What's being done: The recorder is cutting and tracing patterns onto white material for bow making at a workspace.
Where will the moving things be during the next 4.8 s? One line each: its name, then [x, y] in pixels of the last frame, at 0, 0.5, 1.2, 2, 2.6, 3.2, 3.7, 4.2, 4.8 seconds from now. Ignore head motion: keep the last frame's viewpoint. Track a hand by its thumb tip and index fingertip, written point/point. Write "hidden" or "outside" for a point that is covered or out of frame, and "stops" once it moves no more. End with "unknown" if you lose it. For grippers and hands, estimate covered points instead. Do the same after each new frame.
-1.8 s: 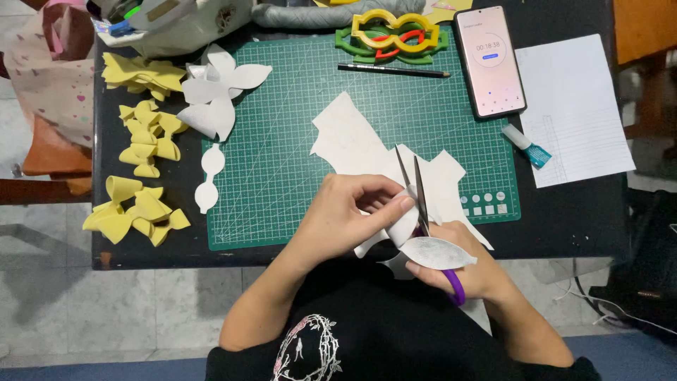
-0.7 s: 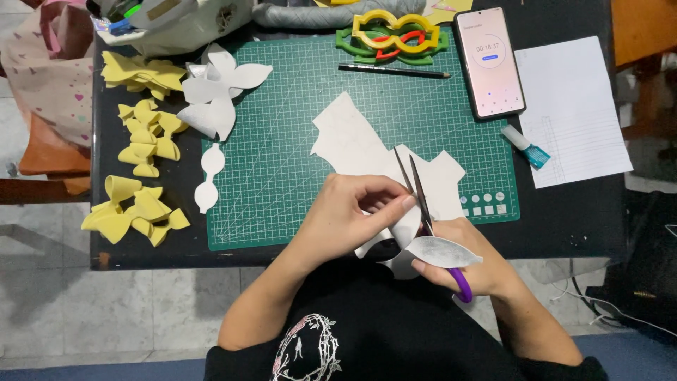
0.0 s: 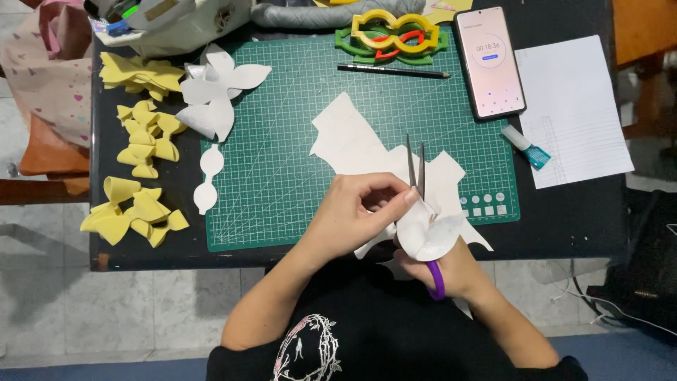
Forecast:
purple-handled scissors: [421, 217] [459, 215] [418, 212] [541, 186] [476, 185] [554, 169] [505, 178] [494, 179] [517, 167]
white bow cutout with pointed ends: [425, 231] [401, 229] [369, 232] [197, 172] [212, 184] stops
wide white scrap piece: hidden hidden [401, 196] [401, 196] [401, 196] [401, 196] [410, 187] [411, 191] [433, 180]
thin white scrap strip: hidden hidden hidden [431, 213] [439, 198] [484, 167] [484, 167] [484, 167] [473, 157]
left hand: [412, 196]/[413, 202] [373, 193]/[381, 201] [366, 221]/[365, 224] [199, 165]/[175, 169] [402, 202]/[397, 166] [402, 197]/[401, 168] [402, 198]/[408, 161] [408, 203]/[418, 182] [443, 183]/[442, 177]
right hand: [395, 263]/[405, 241] [417, 254]/[431, 240] [377, 235]/[392, 231] [482, 193]/[500, 191] [452, 209]/[473, 205] [517, 189]/[526, 179] [470, 197]/[484, 192] [463, 196]/[479, 192] [466, 180]/[492, 184]

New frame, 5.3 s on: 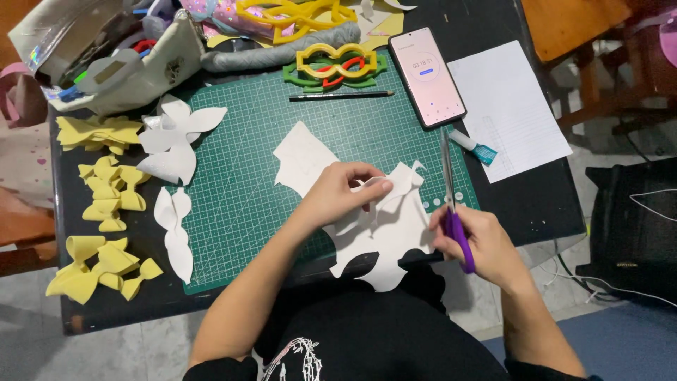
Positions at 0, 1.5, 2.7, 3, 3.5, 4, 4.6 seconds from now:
purple-handled scissors: [452, 210] [446, 226] [421, 218] [462, 182] [444, 152] stops
wide white scrap piece: [387, 190] [393, 188] [386, 213] [333, 231] [337, 236] stops
thin white scrap strip: [415, 169] [380, 151] [380, 151] [380, 151] [380, 151] [370, 157] [383, 149]
left hand: [388, 188]/[390, 186] [392, 187]/[395, 181] [379, 195]/[372, 195] [329, 212]/[323, 208] [337, 221]/[331, 214] stops
right hand: [423, 245]/[429, 229] [429, 261]/[434, 259] [397, 243]/[410, 249] [472, 216]/[473, 178] [389, 165]/[407, 163] [392, 165]/[401, 161] [399, 161]/[398, 158]

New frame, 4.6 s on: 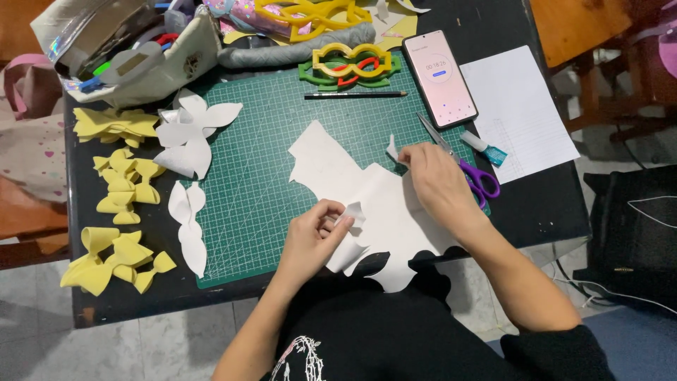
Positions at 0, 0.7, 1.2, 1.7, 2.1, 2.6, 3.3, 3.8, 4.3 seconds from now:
large irregular white sheet: [381, 206] [381, 206] [381, 206] [381, 206] [381, 206] [381, 206] [381, 206] [366, 216] [351, 211]
wide white scrap piece: [348, 238] [396, 242] [538, 117] [522, 129] stops
left hand: [348, 223]/[343, 216] [403, 238]/[401, 229] [216, 378]/[158, 373] [154, 280]/[129, 275] [129, 275]/[106, 269] [126, 266]/[107, 261] outside [346, 206]/[342, 139] [311, 197]/[268, 150]
right hand: [407, 163]/[407, 160] [402, 264]/[396, 227] [556, 118]/[549, 110] [529, 135]/[525, 130] [491, 168]/[491, 161] [478, 186]/[480, 169] [424, 206]/[432, 170] [405, 225]/[402, 183] [368, 157]/[359, 130]

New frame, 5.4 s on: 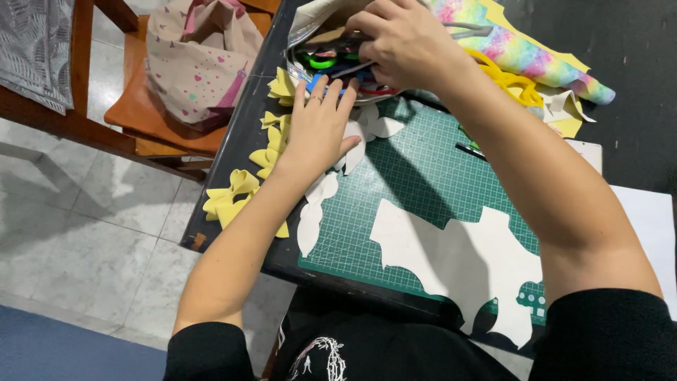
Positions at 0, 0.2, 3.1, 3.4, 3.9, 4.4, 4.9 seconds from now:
white plastic double-ring bow template: [450, 30] [448, 29] [438, 66] [491, 245] [464, 285] [538, 263] [564, 278]
left hand: [359, 139]/[354, 83] [359, 140]/[354, 83] [378, 133]/[352, 106] [414, 286]/[413, 267] [419, 299]/[424, 279] [426, 293]/[421, 248] [413, 294]/[414, 245]
right hand: [370, 62]/[364, 52] [366, 37]/[373, 38] [499, 69]/[514, 66] [536, 264]/[547, 248] [467, 317]/[494, 273] [537, 288]/[594, 267] [558, 304]/[611, 290]

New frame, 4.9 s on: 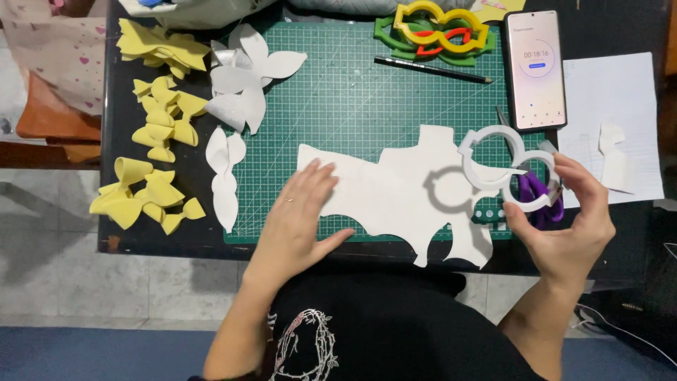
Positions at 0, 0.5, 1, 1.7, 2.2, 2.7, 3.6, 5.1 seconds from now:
white plastic double-ring bow template: [511, 168] [487, 177] [449, 166] [399, 166] [400, 168] [409, 155] [415, 157] [407, 162]
left hand: [355, 230]/[339, 179] [380, 213]/[358, 172] [370, 219]/[347, 167] [380, 191]/[362, 147] [381, 195]/[362, 155] [383, 199]/[359, 147] [400, 186]/[385, 135] [402, 195]/[385, 137]
right hand: [508, 198]/[562, 168] [488, 206]/[537, 174] [456, 192]/[496, 146] [417, 187]/[428, 137] [414, 190]/[426, 134] [425, 177]/[446, 122] [432, 180]/[456, 121] [426, 185]/[446, 129]

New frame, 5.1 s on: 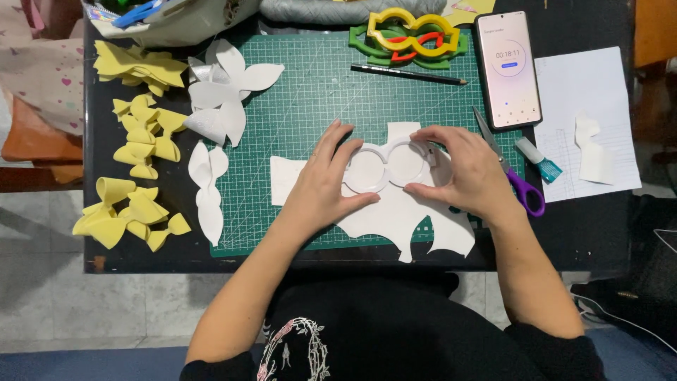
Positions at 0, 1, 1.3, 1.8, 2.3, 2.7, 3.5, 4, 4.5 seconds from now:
right hand: [407, 188]/[421, 132] [413, 181]/[431, 126] [414, 185]/[431, 129] [414, 186]/[431, 134] [448, 150]/[461, 112] [514, 138]/[508, 126] [405, 186]/[413, 137] [421, 119]/[422, 97] [428, 82]/[436, 72]

